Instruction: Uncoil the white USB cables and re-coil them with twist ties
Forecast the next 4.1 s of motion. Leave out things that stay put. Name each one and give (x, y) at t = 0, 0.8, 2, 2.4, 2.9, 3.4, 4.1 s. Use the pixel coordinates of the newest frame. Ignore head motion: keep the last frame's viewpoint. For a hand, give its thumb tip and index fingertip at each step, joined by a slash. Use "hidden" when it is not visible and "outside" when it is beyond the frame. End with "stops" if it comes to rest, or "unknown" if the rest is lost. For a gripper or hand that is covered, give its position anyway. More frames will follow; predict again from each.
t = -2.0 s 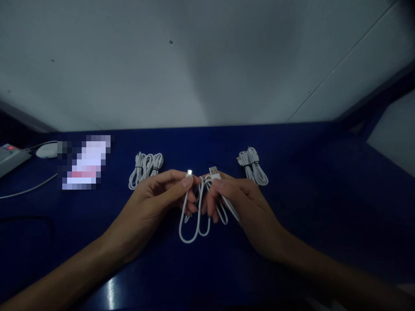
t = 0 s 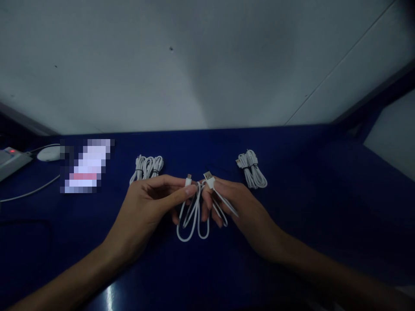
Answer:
loose white USB cable: (203, 206) (204, 212) (205, 214) (205, 214) (206, 214) (206, 214) (204, 203)
left hand: (198, 190)/(196, 189) (198, 186)/(207, 189) (201, 191)/(209, 191) (201, 191)/(208, 189) (202, 192)/(208, 189) (201, 192)/(208, 187) (190, 177)/(198, 184)
right hand: (211, 179)/(206, 215) (195, 194)/(199, 220) (201, 188)/(210, 225) (204, 188)/(211, 221) (206, 188)/(210, 221) (206, 188)/(212, 222) (210, 185)/(216, 215)

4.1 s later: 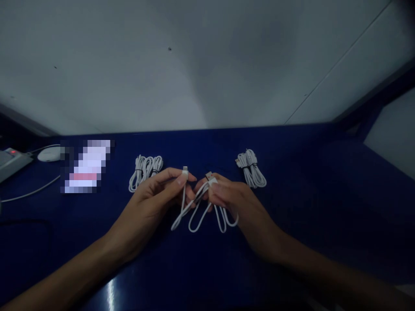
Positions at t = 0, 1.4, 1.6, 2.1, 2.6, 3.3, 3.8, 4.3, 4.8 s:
loose white USB cable: (203, 201) (201, 210) (200, 210) (203, 199) (201, 197) (202, 199) (203, 199) (205, 203) (209, 203)
left hand: (189, 176)/(197, 183) (210, 212)/(222, 244) (205, 206)/(213, 260) (191, 183)/(197, 208) (191, 181)/(198, 177) (195, 191)/(208, 177) (191, 181)/(208, 180) (197, 186)/(212, 185) (213, 220)/(227, 212)
right hand: (209, 184)/(215, 214) (201, 200)/(236, 205) (199, 198)/(235, 201) (210, 182)/(230, 191) (211, 177)/(230, 195) (210, 175)/(225, 193) (207, 177)/(233, 192) (202, 181)/(237, 195) (204, 183)/(237, 197)

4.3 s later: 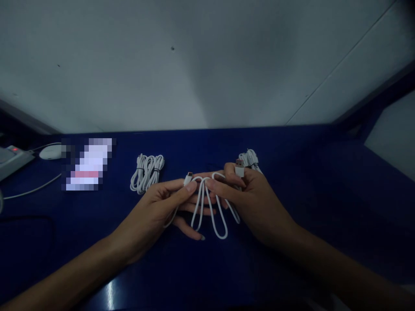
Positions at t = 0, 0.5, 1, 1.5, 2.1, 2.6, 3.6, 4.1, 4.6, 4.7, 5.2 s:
loose white USB cable: (207, 200) (212, 200) (211, 201) (206, 194) (203, 191) (200, 184) (194, 183) (193, 181) (193, 183) (193, 183) (190, 178)
left hand: (200, 184)/(215, 183) (216, 216)/(229, 209) (203, 189)/(224, 195) (195, 181)/(214, 189) (202, 187)/(212, 188) (195, 182)/(205, 181) (190, 178)/(200, 180) (188, 176)/(195, 176) (186, 175)/(195, 177) (187, 176)/(195, 178) (183, 175)/(191, 175)
right hand: (205, 179)/(239, 192) (207, 181)/(240, 194) (207, 180)/(243, 194) (211, 172)/(241, 192) (211, 171)/(242, 191) (215, 169)/(226, 180) (205, 178)/(201, 184) (206, 177)/(201, 181) (206, 181)/(206, 185) (206, 181)/(205, 182) (210, 170)/(207, 171)

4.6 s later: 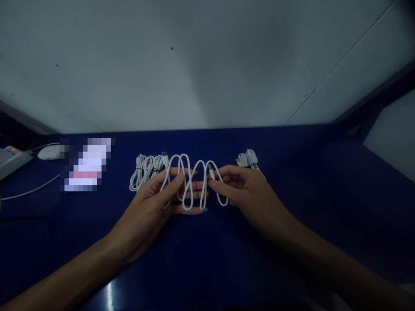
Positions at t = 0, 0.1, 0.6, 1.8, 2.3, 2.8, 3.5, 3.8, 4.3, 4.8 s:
left hand: (187, 175)/(195, 176) (187, 175)/(196, 177) (183, 174)/(191, 174) (177, 170)/(194, 168) (174, 168)/(190, 166) (175, 167)/(187, 161) stops
right hand: (206, 180)/(207, 184) (206, 180)/(206, 181) (211, 168)/(208, 170) (216, 164)/(206, 172) (218, 163)/(208, 172) (219, 163)/(210, 170) (217, 163)/(209, 170) (216, 163)/(207, 169) (212, 166)/(204, 178) (213, 165)/(206, 175)

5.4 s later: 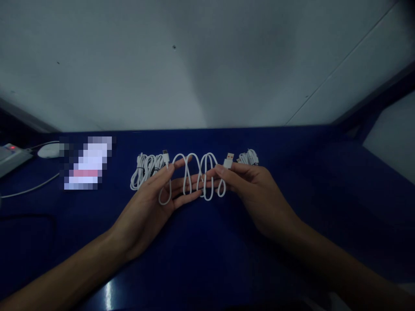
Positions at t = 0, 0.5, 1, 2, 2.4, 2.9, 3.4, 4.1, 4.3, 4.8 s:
right hand: (213, 166)/(206, 171) (213, 166)/(204, 173) (212, 167)/(204, 172) (214, 166)/(205, 175) (213, 166)/(205, 175) (217, 162)/(207, 171) (220, 161)/(211, 167) stops

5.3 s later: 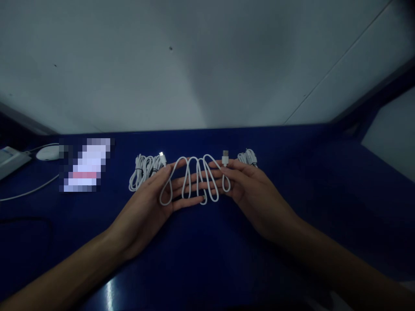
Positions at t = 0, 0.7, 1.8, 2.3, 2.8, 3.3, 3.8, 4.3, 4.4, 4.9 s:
left hand: (175, 165)/(189, 159) (172, 162)/(185, 157) (183, 174)/(191, 164) (181, 170)/(190, 160) (181, 171)/(192, 162) (181, 171)/(192, 162) (180, 170)/(189, 160) (177, 165)/(191, 159) stops

